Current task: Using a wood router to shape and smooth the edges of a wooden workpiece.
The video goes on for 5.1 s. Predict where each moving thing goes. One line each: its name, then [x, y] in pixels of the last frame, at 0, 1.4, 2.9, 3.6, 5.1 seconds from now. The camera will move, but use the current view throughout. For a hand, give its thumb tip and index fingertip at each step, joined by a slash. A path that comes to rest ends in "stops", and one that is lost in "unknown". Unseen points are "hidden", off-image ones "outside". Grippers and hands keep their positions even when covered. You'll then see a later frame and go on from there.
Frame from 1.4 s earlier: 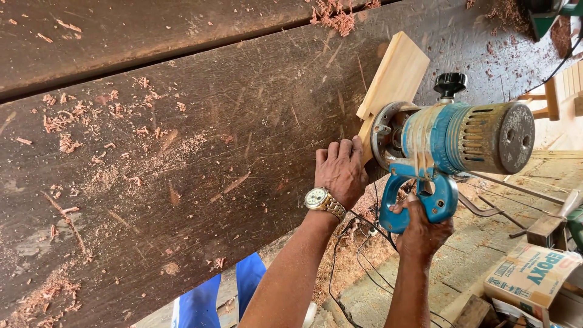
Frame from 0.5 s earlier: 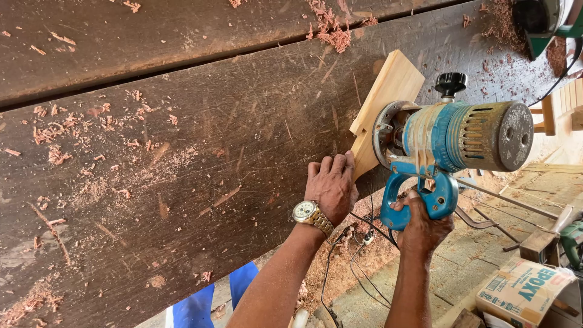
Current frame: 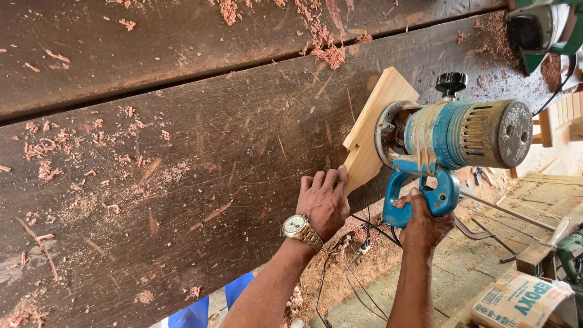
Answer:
blue electric wood router: [446, 138] [457, 103] [480, 202] [472, 223] [490, 209]
pale notched wooden workpiece: [369, 132] [371, 139] [390, 136] [379, 130] [355, 123]
left hand: [342, 199]/[341, 166] [340, 202]/[339, 168] [354, 188]/[347, 163] [359, 174]/[352, 169] [338, 127]/[331, 107]
right hand: [414, 189]/[423, 184] [430, 154]/[438, 149] [460, 254]/[469, 244] [463, 277]/[465, 267] [469, 264]/[474, 258]

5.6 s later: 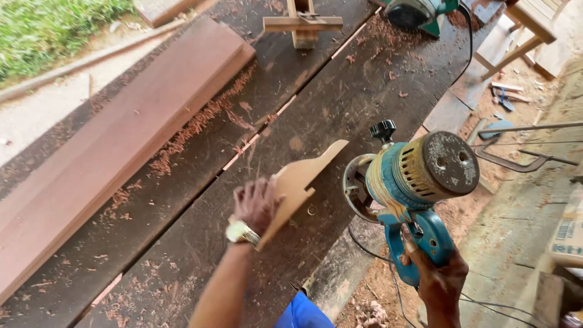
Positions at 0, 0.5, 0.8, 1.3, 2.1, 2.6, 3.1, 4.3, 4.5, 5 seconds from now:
blue electric wood router: [405, 182] [410, 197] [394, 196] [371, 187] [370, 185] [372, 181] [367, 186] [365, 182] [364, 180] [364, 176]
pale notched wooden workpiece: [291, 185] [280, 186] [282, 172] [260, 172] [268, 173] [265, 172] [262, 172] stops
left hand: [281, 197]/[270, 179] [277, 181]/[263, 163] [278, 165]/[275, 151] [311, 188]/[272, 147] [325, 191]/[292, 153] [326, 188]/[291, 145] [324, 190]/[292, 146] [320, 189]/[294, 149] [318, 188]/[294, 149] [316, 187]/[290, 144]
right hand: [411, 245]/[414, 236] [418, 255]/[424, 247] [414, 251]/[419, 239] [390, 233]/[392, 225] [380, 230]/[377, 231] [383, 227]/[383, 223] [377, 229]/[377, 223] [376, 226]/[377, 220] [376, 224]/[376, 218] [379, 221]/[379, 212]

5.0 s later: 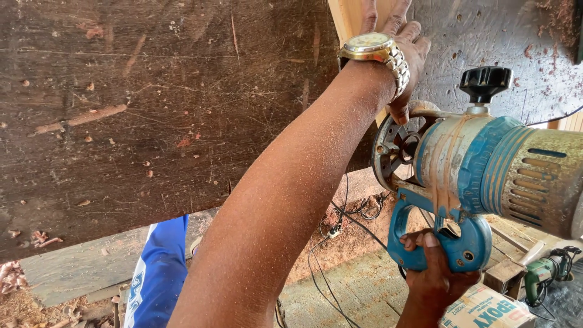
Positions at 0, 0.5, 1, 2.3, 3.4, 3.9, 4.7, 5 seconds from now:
blue electric wood router: [476, 169] [475, 161] [470, 155] [469, 133] [480, 114] [480, 102] [483, 74] [484, 65]
pale notched wooden workpiece: [351, 27] [355, 28] [355, 31] [363, 7] [378, 37] [370, 44] [360, 42] [359, 39]
left hand: [396, 125]/[426, 34] [399, 119]/[431, 23] [419, 72]/outside [407, 39]/outside outside outside outside outside
right hand: [431, 236]/[442, 227] [430, 231]/[449, 215] [426, 228]/[443, 211] [426, 207]/[429, 199] [431, 189]/[429, 187] [431, 175]/[430, 172] [434, 153]/[445, 138] [435, 145]/[444, 134]

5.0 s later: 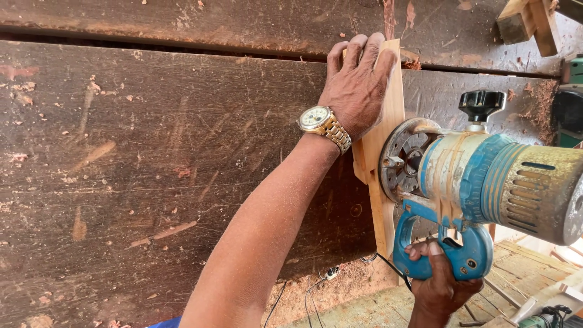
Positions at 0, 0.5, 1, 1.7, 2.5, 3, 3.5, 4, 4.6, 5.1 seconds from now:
blue electric wood router: [475, 182] [471, 165] [474, 140] [514, 222] [501, 210] [516, 196] [518, 194] [534, 194] [524, 196] [493, 230]
pale notched wooden workpiece: [374, 148] [370, 151] [376, 155] [404, 159] [382, 189] [355, 198] [410, 168] [409, 166] [418, 159] [430, 138]
left hand: [374, 82]/[389, 56] [374, 82]/[385, 59] [376, 86]/[385, 67] [406, 82]/[426, 56] [365, 161]/[396, 86] [303, 195]/[303, 151] [324, 211]/[384, 194] [330, 202]/[382, 188] [365, 184]/[389, 163] [379, 152]/[397, 140]
right hand: [434, 243]/[442, 233] [434, 231]/[435, 229] [443, 213]/[448, 204] [494, 285]/[499, 276] [485, 261]/[486, 253] [497, 242]/[494, 238] [498, 247]/[497, 239] [504, 243]/[505, 240] [486, 241]/[487, 239] [449, 288]/[458, 284]

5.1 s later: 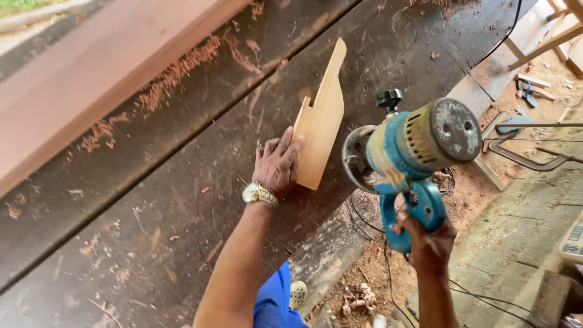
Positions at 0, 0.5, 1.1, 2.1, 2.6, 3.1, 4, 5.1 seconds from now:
blue electric wood router: [407, 150] [357, 178] [353, 182] [350, 179] [354, 176] [363, 168] [351, 160] [348, 116]
pale notched wooden workpiece: [322, 120] [310, 121] [307, 126] [307, 122] [305, 120] [308, 116] [304, 125] [288, 127]
left hand: [297, 156]/[302, 139] [295, 154]/[302, 143] [313, 168]/[304, 137] [311, 162]/[305, 137] [310, 159]/[305, 135] [309, 149]/[307, 132] [290, 147]/[292, 131] [280, 149]/[283, 144]
right hand: [403, 214]/[407, 206] [355, 237]/[359, 232] [342, 234]/[348, 227] [341, 231]/[348, 222] [344, 230]/[354, 216] [352, 224]/[363, 208] [344, 212]/[351, 201] [347, 168]/[353, 160]

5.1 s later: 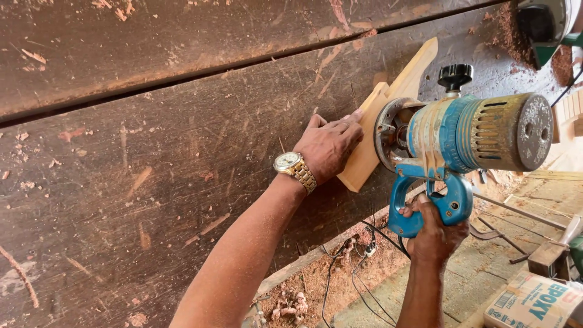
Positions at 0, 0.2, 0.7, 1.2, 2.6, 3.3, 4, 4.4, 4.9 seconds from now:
blue electric wood router: [455, 138] [455, 132] [454, 127] [456, 141] [462, 141] [465, 121] [467, 107] [472, 105] [476, 101]
left hand: [349, 141]/[356, 136] [344, 147]/[353, 142] [338, 157]/[350, 150] [375, 158]/[375, 122] [373, 154]/[378, 127] [372, 154]/[376, 129] [367, 157]/[374, 130] [365, 156]/[373, 130] [362, 153]/[370, 128]
right hand: [422, 196]/[433, 191] [425, 192]/[435, 186] [427, 184]/[435, 180] [423, 197]/[433, 185] [433, 196]/[441, 187] [438, 176]/[446, 171] [438, 162]/[447, 157] [441, 158]/[450, 153] [446, 152]/[457, 146]

